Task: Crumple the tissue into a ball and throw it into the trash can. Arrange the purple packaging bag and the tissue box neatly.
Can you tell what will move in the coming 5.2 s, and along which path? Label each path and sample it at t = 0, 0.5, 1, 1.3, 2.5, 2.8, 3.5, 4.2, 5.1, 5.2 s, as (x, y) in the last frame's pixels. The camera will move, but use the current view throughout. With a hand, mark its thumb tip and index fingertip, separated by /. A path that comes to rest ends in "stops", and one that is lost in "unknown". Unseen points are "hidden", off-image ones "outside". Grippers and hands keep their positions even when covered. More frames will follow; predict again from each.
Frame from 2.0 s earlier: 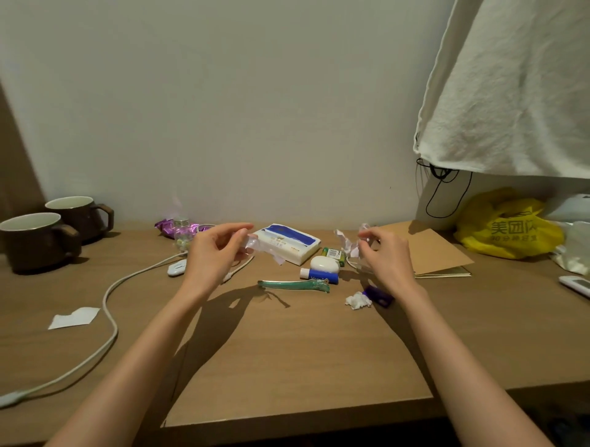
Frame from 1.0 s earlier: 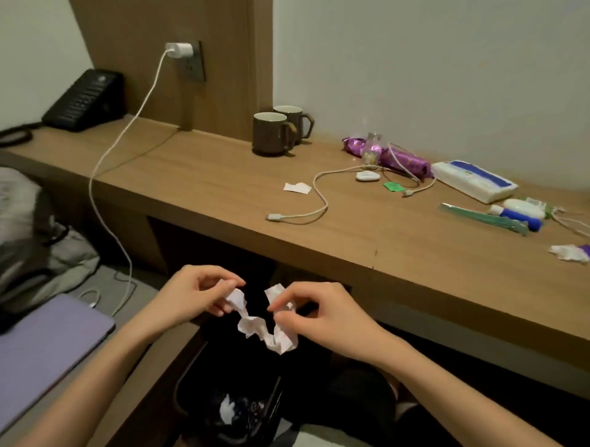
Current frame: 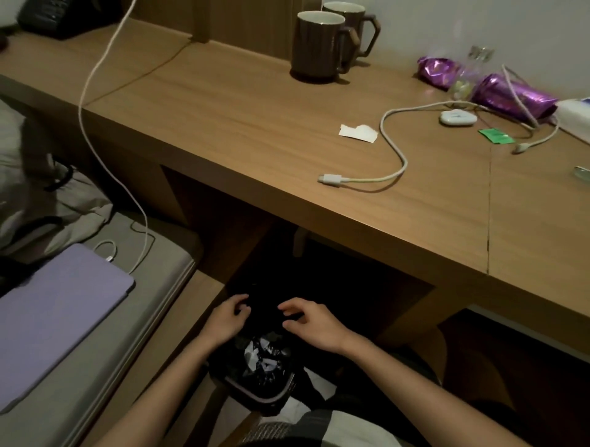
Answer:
white and blue tissue pack: (577, 117) (577, 117) (577, 117) outside (576, 102) (589, 86) outside stops
purple packaging bag: (514, 98) (514, 98) (514, 98) (514, 98) (514, 98) (514, 98) (514, 98) (503, 88) outside outside
white data cable: (398, 111) (398, 111) (398, 111) (398, 111) (398, 111) (398, 111) (418, 99) (432, 91) (461, 78) (461, 78)
left hand: (250, 304)/(250, 295) (377, 241)/(409, 214) outside outside (559, 125)/(566, 104) (564, 102)/(571, 82) (498, 71)/(490, 58) (506, 110)/(504, 108) (560, 115)/(564, 96) (560, 116)/(563, 98)
right hand: (283, 322)/(278, 305) (476, 253)/(451, 219) outside outside outside/(576, 104) (588, 100)/(571, 85) (541, 77)/(533, 85) (504, 91)/(514, 89) outside outside

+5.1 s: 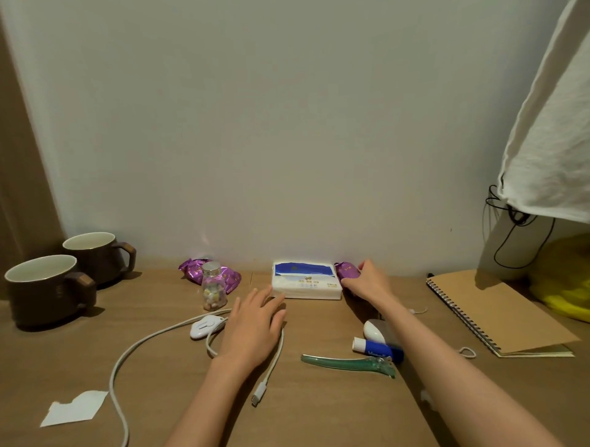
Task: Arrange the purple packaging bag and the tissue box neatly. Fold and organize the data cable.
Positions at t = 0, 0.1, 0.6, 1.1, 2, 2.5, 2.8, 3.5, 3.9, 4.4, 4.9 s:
purple packaging bag: (348, 271) (345, 269) (341, 274) (354, 283) stops
white data cable: (166, 330) (166, 330) (166, 330) (166, 330) (201, 321) (245, 342) (291, 330) (329, 373) (338, 383) (338, 385) (375, 295)
left hand: (283, 305)/(284, 285) (284, 306)/(285, 286) (279, 301)/(280, 280) (229, 299)/(235, 283) (170, 323)/(183, 305) (263, 302)/(278, 288) (250, 286)/(263, 291) (305, 263)/(323, 279) (343, 297)/(356, 313) (338, 306)/(350, 321) (352, 322)/(355, 311)
right hand: (340, 279)/(357, 270) (338, 276)/(355, 269) (340, 267)/(341, 270) (292, 288)/(290, 278) (272, 305)/(270, 315) (295, 305)/(293, 305) (356, 294)/(341, 301) (367, 261)/(352, 275) (375, 266)/(366, 273) (371, 276)/(365, 283) (351, 289)/(339, 290)

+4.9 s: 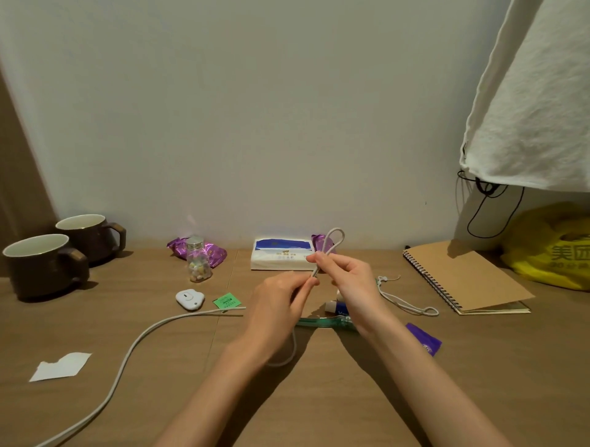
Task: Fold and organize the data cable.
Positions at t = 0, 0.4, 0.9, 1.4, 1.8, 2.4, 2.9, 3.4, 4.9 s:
white data cable: (324, 249) (359, 226) (316, 301) (309, 270) (300, 270) (327, 240) (317, 260) (355, 250) (305, 265)
left hand: (317, 281)/(322, 273) (302, 281)/(302, 288) (309, 289)/(313, 280) (295, 274)/(297, 270) (284, 259)/(282, 252) (280, 256)/(286, 254) (301, 289)/(307, 289) (301, 281)/(308, 276) (291, 269)/(290, 264)
right hand: (316, 253)/(306, 255) (349, 233)/(337, 236) (311, 271)/(303, 279) (311, 271)/(297, 277) (307, 275)/(293, 285) (322, 253)/(311, 253) (310, 262)/(300, 267) (353, 236)/(344, 234) (302, 267)/(291, 273)

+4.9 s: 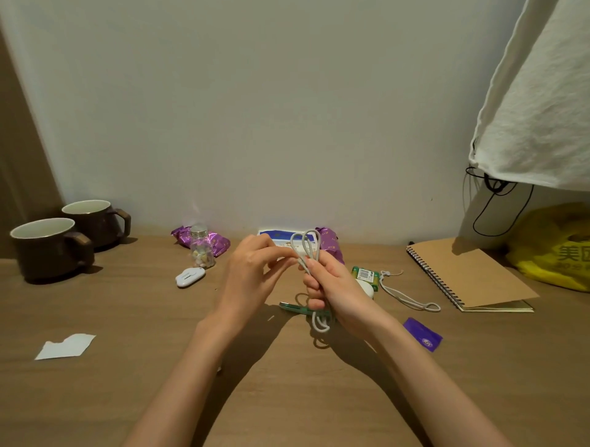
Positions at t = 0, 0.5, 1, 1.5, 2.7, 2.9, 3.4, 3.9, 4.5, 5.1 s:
white data cable: (308, 255) (297, 264) (332, 235) (333, 254) (354, 261) (351, 264) (352, 257) (342, 253) (359, 252) (328, 284)
left hand: (295, 259)/(293, 255) (285, 249)/(291, 233) (267, 241)/(276, 239) (304, 282)/(319, 281) (320, 295)/(347, 258) (328, 319)/(352, 299) (320, 262)/(319, 250) (317, 291)/(316, 280) (330, 286)/(336, 272) (288, 303)/(321, 263)
right hand: (305, 258)/(294, 263) (299, 266)/(285, 284) (334, 236)/(325, 245) (317, 252)/(314, 265) (354, 240)/(346, 243) (352, 243)/(345, 245) (353, 234)/(345, 240) (337, 235)/(313, 230) (356, 228)/(336, 241) (316, 290)/(317, 304)

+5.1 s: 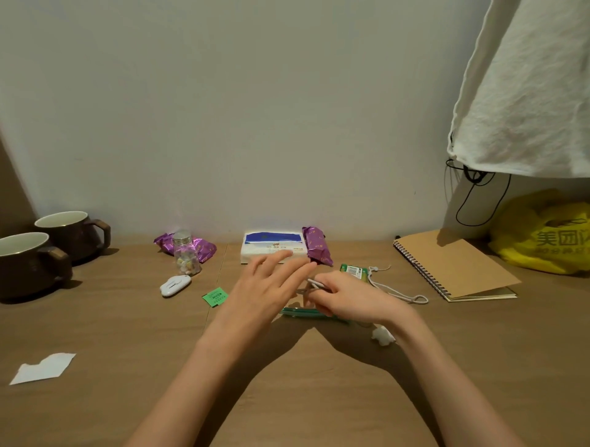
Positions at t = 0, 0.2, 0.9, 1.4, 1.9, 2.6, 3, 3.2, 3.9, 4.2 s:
white data cable: (315, 284) (311, 292) (298, 274) (288, 277) (292, 284) (295, 289) (291, 275) (287, 263) (288, 254) (296, 260)
white elastic cord loop: (396, 293) (396, 293) (396, 293) (396, 293) (396, 293) (396, 293) (396, 293) (396, 293) (362, 259) (320, 287)
left hand: (276, 306)/(307, 263) (273, 334)/(300, 293) (277, 285)/(285, 276) (249, 306)/(264, 282) (277, 296)/(283, 282) (296, 294)/(304, 306) (291, 287)/(297, 297) (282, 274)/(290, 283) (284, 266)/(291, 281) (294, 269)/(302, 283)
right hand: (304, 290)/(306, 304) (303, 300)/(306, 313) (306, 290)/(309, 239) (291, 306)/(290, 266) (305, 289)/(305, 293) (300, 285)/(292, 284) (309, 284)/(300, 237) (361, 261)/(363, 253) (351, 236)/(341, 239) (311, 268)/(310, 272)

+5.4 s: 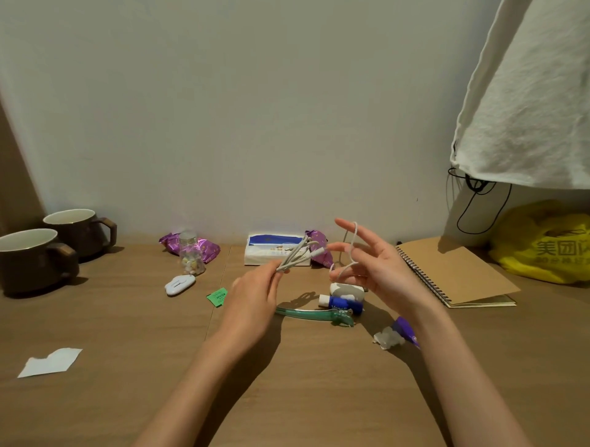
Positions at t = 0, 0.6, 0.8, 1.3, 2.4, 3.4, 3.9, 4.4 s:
white data cable: (290, 261) (308, 276) (308, 270) (283, 243) (280, 253) (236, 245) (236, 251) (266, 261)
white elastic cord loop: (352, 245) (322, 274) (319, 275) (276, 276) (294, 259) (278, 255) (273, 251) (268, 260)
left hand: (279, 266)/(289, 266) (300, 283)/(310, 283) (299, 279)/(314, 278) (281, 253)/(296, 263) (281, 260)/(293, 273) (244, 237)/(242, 258) (262, 253)/(258, 259) (294, 265)/(294, 262)
right hand: (344, 247)/(334, 222) (311, 304)/(310, 244) (313, 297)/(311, 243) (289, 284)/(294, 264) (322, 244)/(313, 233) (316, 260)/(314, 251) (321, 255)/(320, 250) (297, 265)/(295, 257)

